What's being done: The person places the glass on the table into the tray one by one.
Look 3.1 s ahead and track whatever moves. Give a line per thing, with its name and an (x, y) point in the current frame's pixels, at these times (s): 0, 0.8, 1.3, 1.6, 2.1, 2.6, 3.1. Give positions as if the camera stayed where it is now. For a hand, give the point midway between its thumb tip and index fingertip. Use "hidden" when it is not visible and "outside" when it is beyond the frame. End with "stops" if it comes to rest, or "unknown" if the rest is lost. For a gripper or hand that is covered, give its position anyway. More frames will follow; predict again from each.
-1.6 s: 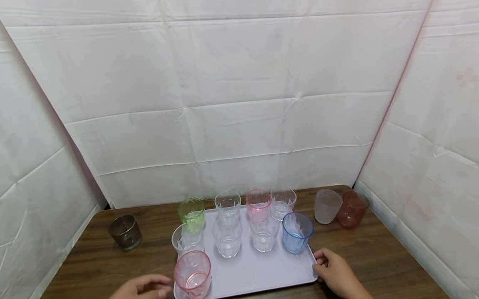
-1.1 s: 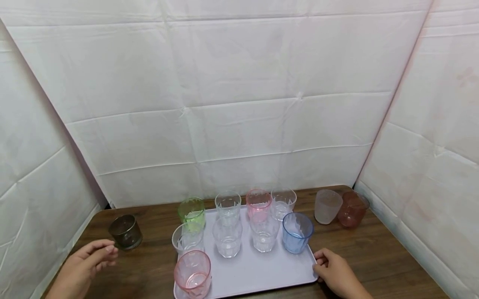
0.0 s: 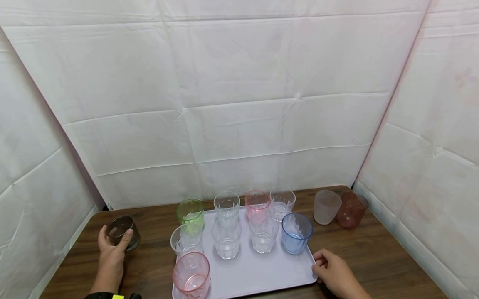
smoky gray glass: (123, 233) (129, 239) (137, 247) (140, 256) (139, 263) (152, 243) (199, 236)
left hand: (123, 224) (136, 228) (146, 235) (151, 243) (150, 247) (166, 230) (210, 225)

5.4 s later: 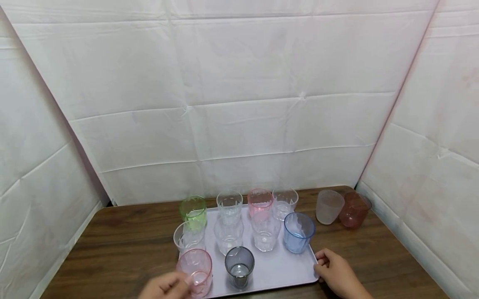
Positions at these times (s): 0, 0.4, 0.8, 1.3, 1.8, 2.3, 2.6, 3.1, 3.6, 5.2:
dark red glass: (355, 211) (355, 211) (355, 211) (355, 211) (355, 211) (355, 211) (353, 209) (355, 212) (357, 221) (297, 245)
right hand: (314, 260) (314, 260) (314, 259) (320, 256) (378, 186) (370, 201) (355, 201) (350, 205) (351, 210) (292, 238)

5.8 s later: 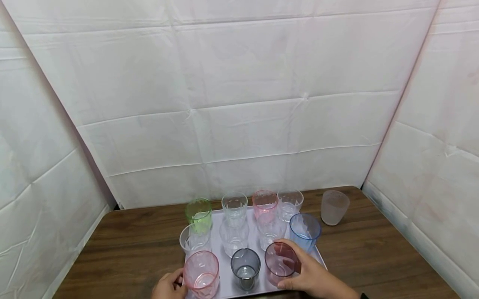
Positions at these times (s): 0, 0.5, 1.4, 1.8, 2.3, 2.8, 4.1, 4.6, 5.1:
frosted white glass: (334, 208) (334, 208) (334, 208) (334, 208) (334, 208) (334, 208) (329, 217) (340, 216) (337, 227)
right hand: (278, 256) (277, 254) (276, 250) (279, 256) (323, 244) (352, 202) (327, 207) (336, 206) (332, 221)

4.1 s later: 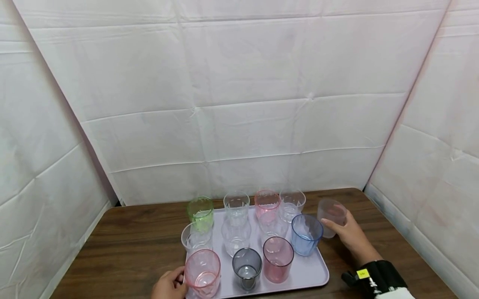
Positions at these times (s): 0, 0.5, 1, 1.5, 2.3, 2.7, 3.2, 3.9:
frosted white glass: (331, 218) (342, 218) (340, 229) (324, 259) (315, 262) stops
right hand: (329, 208) (338, 208) (335, 222) (320, 251) (312, 254) (312, 257) (331, 239) unknown

